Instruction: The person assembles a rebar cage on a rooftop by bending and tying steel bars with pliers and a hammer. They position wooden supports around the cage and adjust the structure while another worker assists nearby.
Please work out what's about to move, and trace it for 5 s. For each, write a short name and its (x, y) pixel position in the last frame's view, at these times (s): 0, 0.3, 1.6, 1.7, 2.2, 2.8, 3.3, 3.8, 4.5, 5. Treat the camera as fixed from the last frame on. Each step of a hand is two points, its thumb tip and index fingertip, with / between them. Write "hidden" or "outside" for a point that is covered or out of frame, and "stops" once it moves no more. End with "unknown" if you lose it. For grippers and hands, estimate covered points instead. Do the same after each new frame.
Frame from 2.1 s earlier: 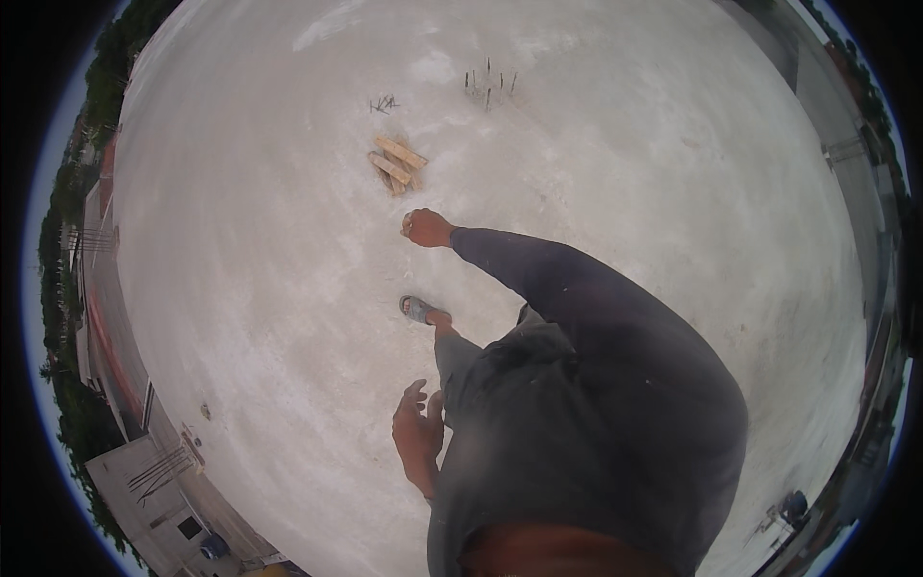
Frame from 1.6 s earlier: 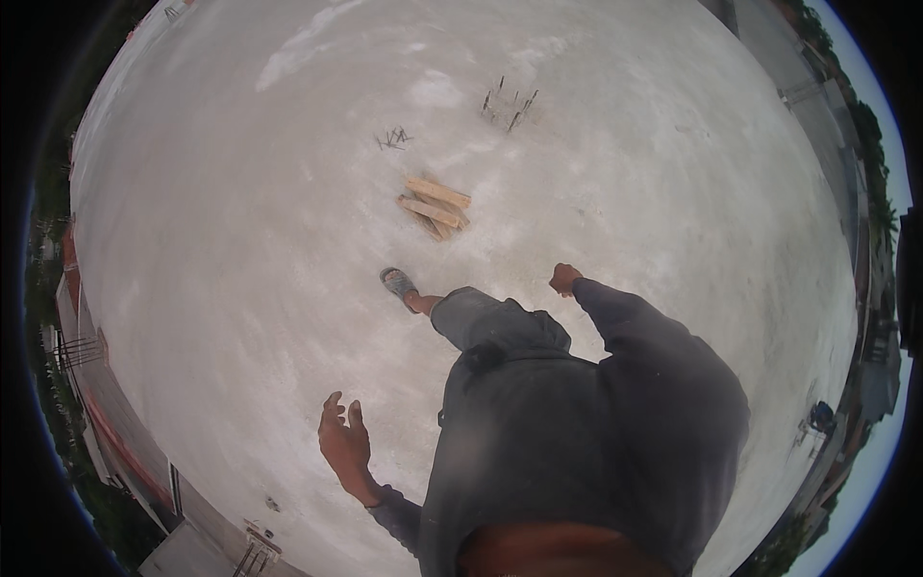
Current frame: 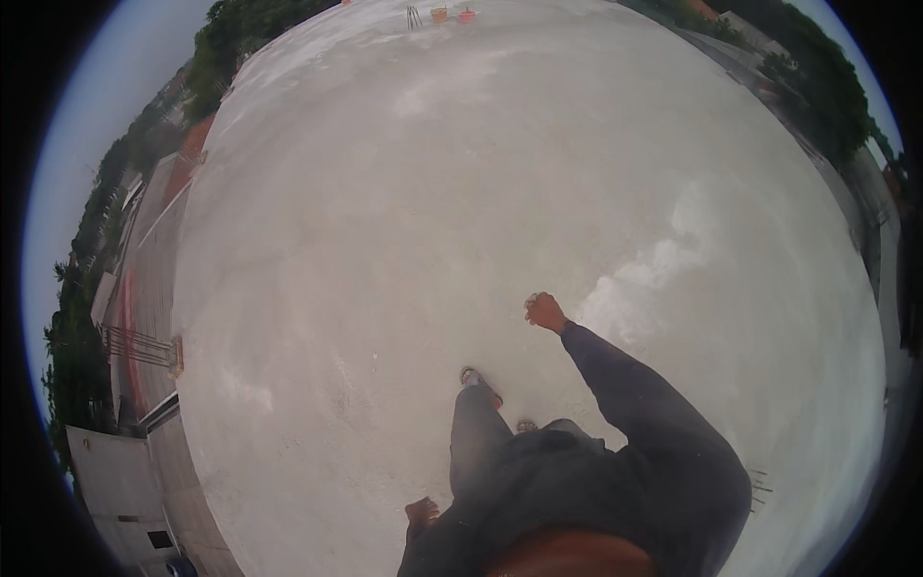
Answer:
left hand: (433, 495)/(437, 499) (384, 346)/(387, 351) (323, 115)/(326, 117) (322, 102)/(324, 105) (329, 82)/(330, 84) (321, 54)/(321, 57) (329, 38)/(329, 39) (325, 30)/(326, 30) (334, 18)/(334, 19) (331, 9)/(332, 9)
right hand: (536, 336)/(540, 332) (486, 265)/(491, 265) (405, 99)/(408, 101) (411, 97)/(413, 98) (386, 55)/(386, 56) (372, 43)/(375, 44) (370, 27)/(372, 27) (360, 18)/(361, 18) (360, 3)/(361, 3) (362, 3)/(362, 4)

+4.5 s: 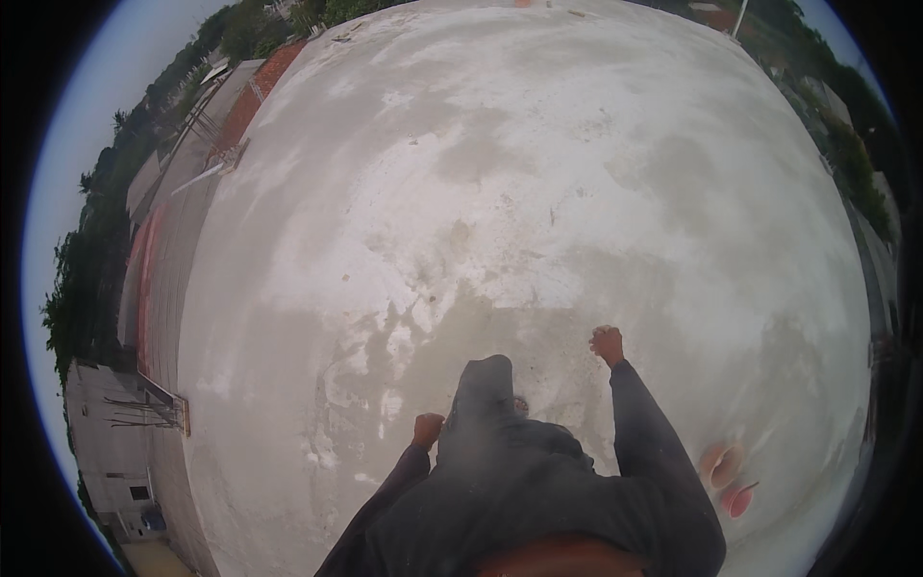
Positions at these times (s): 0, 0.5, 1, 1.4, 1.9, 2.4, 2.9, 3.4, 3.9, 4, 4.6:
left hand: (445, 425)/(443, 424) (452, 207)/(455, 209) (476, 126)/(477, 131) (481, 87)/(481, 90) (477, 33)/(479, 36) (478, 13)/(478, 15) outside outside outside outside outside
right hand: (587, 342)/(589, 343) (589, 260)/(590, 267) (577, 124)/(577, 127) (551, 52)/(551, 54) (562, 63)/(561, 63) outside/(530, 2) (517, 1)/(519, 4) outside outside outside outside

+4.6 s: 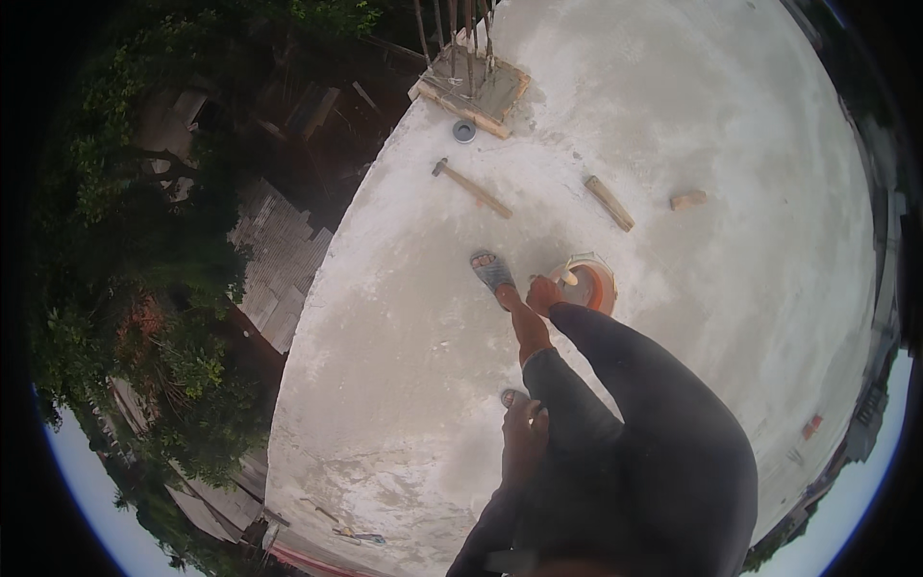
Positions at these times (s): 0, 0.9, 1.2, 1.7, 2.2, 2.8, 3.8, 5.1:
wooden-handled hammer: (472, 188) (461, 186) (456, 190) (593, 434) (528, 541) (585, 531) (672, 551) (710, 556)
left hand: (544, 412)/(536, 402) (553, 324)/(552, 318) (534, 366)/(534, 359) (380, 382)/(376, 381) (669, 355)/(661, 347) (701, 462)/(694, 461) (719, 500)/(719, 500) (747, 516)/(746, 515)
right hand: (531, 294)/(530, 284) (485, 214)/(487, 202) (454, 212)/(456, 212) (563, 446)/(560, 445) (532, 526)/(533, 523) (580, 533)/(570, 533) (664, 551)/(661, 552) (710, 553)/(708, 553)

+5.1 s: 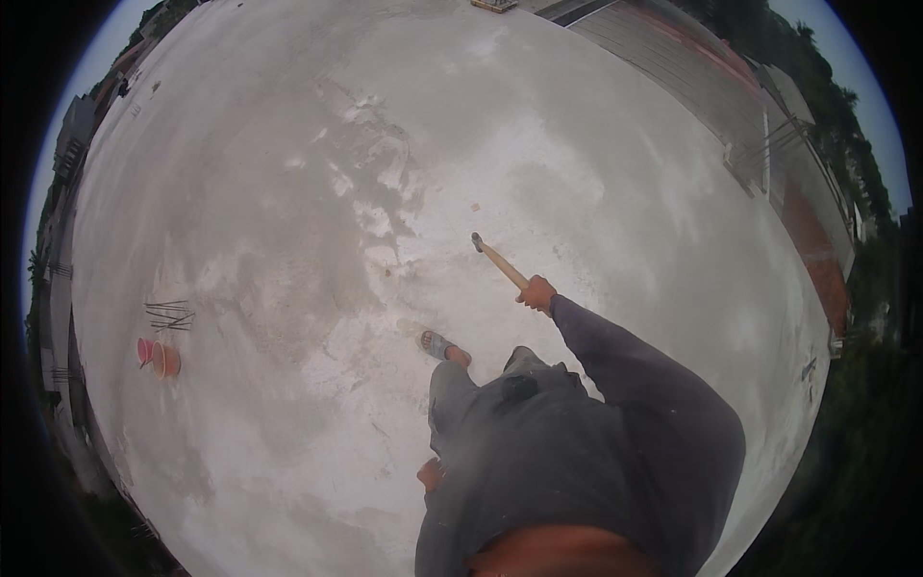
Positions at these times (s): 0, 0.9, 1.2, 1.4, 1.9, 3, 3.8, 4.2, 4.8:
wooden-handled hammer: (506, 268) (312, 147) (256, 114) (252, 123) (227, 112) (168, 73) (180, 68) (174, 60) (175, 54)
left hand: (429, 455)/(434, 453) (245, 290)/(249, 290) (203, 232)/(204, 231) (172, 187)/(175, 188) (169, 180)/(170, 181) (151, 122)/(152, 124) (144, 91)/(145, 93) (145, 93)/(146, 93) (148, 75)/(149, 76)
right hand: (519, 303)/(526, 301) (322, 148)/(327, 144) (258, 125)/(261, 125) (251, 131)/(255, 131) (228, 113)/(233, 110) (168, 75)/(172, 74) (179, 67)/(181, 66) (174, 61)/(175, 60) (174, 54)/(175, 54)

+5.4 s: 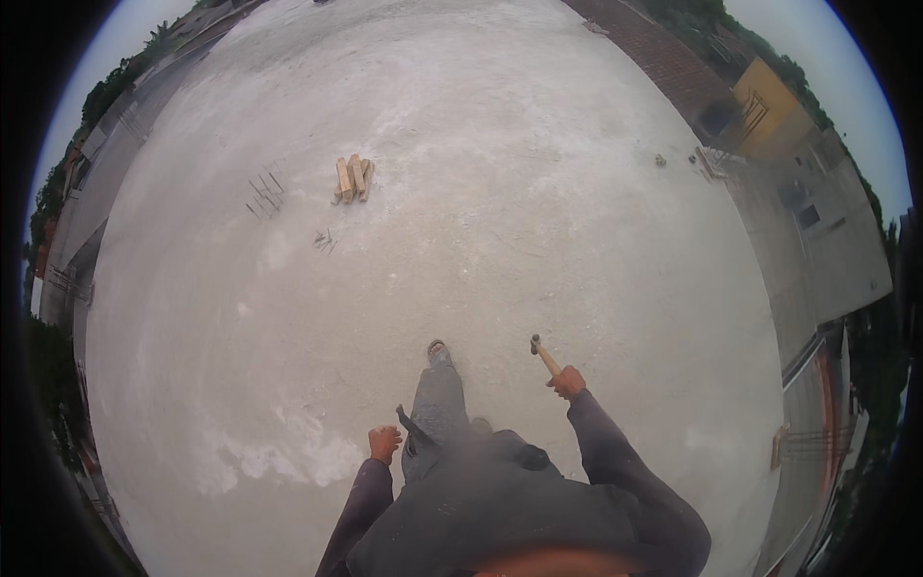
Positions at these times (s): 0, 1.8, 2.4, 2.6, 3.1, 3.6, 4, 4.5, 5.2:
wooden-handled hammer: (551, 364) hidden (452, 20) (447, 25) (436, 9) outside (428, 4) outside outside
left hand: (393, 427)/(399, 429) (384, 52)/(383, 54) (392, 26)/(391, 26) (384, 15)/(383, 15) (378, 3)/(379, 3) outside outside outside outside
right hand: (549, 385)/(557, 386) (465, 61)/(468, 61) (440, 3)/(443, 4) (434, 1)/(437, 2) outside outside outside outside outside

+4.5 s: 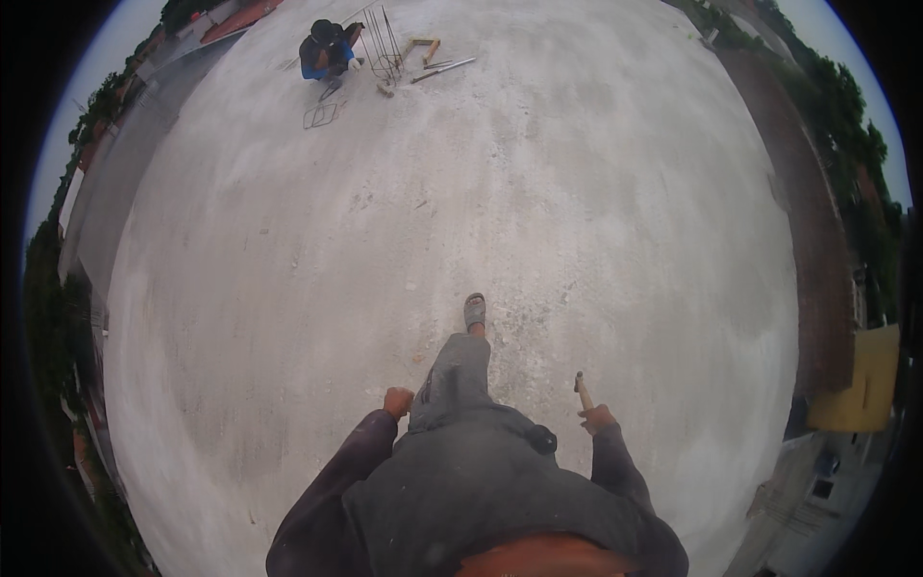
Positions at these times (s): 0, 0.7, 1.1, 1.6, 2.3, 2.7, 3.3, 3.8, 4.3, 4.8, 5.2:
wooden-handled hammer: (586, 398) (615, 245) (573, 142) (485, 90) (457, 114) (457, 114) (457, 114) (457, 114) (457, 114) (457, 114) hidden
chrome pipe tool with rusty tip: (444, 69) (444, 69) (444, 69) (444, 69) (444, 69) (445, 71) (441, 64) (435, 58) (418, 59) stops
left hand: (412, 405)/(406, 403) (452, 145)/(455, 150) (466, 131)/(469, 133) (454, 68)/(455, 73) (491, 48)/(494, 54) (508, 41)/(512, 44) (495, 33)/(500, 36) (472, 36)/(472, 39) (461, 42)/(458, 43) (428, 40)/(428, 45) (419, 60)/(420, 67)
right hand: (580, 419)/(589, 420) (614, 204)/(624, 205) (573, 107)/(577, 107) (508, 62)/(514, 64) (481, 50)/(477, 49) (471, 68)/(465, 66) (471, 61)/(471, 63) (462, 60)/(465, 60) (437, 63)/(440, 63) (428, 56)/(432, 55) (429, 55)/(433, 56)

